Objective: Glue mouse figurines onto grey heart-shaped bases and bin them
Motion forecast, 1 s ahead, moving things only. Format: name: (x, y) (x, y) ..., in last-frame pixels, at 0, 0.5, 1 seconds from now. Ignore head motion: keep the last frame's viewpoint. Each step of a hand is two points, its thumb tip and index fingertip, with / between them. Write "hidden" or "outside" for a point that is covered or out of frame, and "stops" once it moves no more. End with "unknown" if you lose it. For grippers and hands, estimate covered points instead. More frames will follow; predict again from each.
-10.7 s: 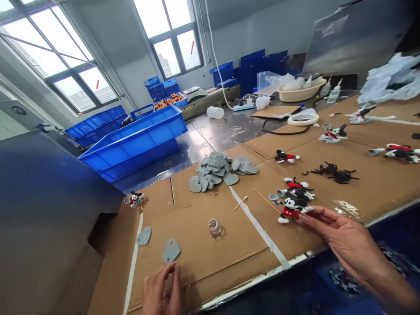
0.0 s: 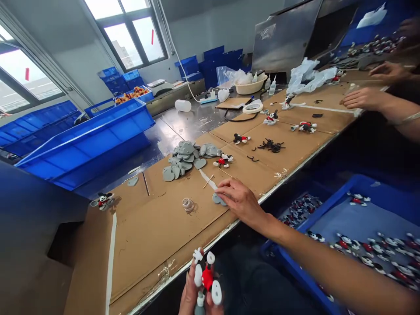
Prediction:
mouse figurine with red shirt: (207, 278) (200, 282) (204, 269)
left hand: (190, 270)/(196, 255) (197, 268)/(203, 268) (206, 280)/(196, 262)
right hand: (218, 198)/(212, 197) (204, 275)/(198, 268) (209, 268)/(208, 263)

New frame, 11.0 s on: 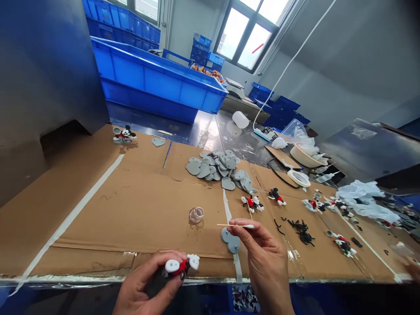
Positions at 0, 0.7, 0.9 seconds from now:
mouse figurine with red shirt: (182, 266) (163, 242) (166, 244)
wooden glue swab: (236, 226) (214, 208) (209, 207)
left hand: (182, 273)/(181, 264) (160, 251)/(166, 241) (162, 253)/(169, 243)
right hand: (233, 224)/(236, 223) (214, 207)/(216, 208) (210, 208)/(210, 208)

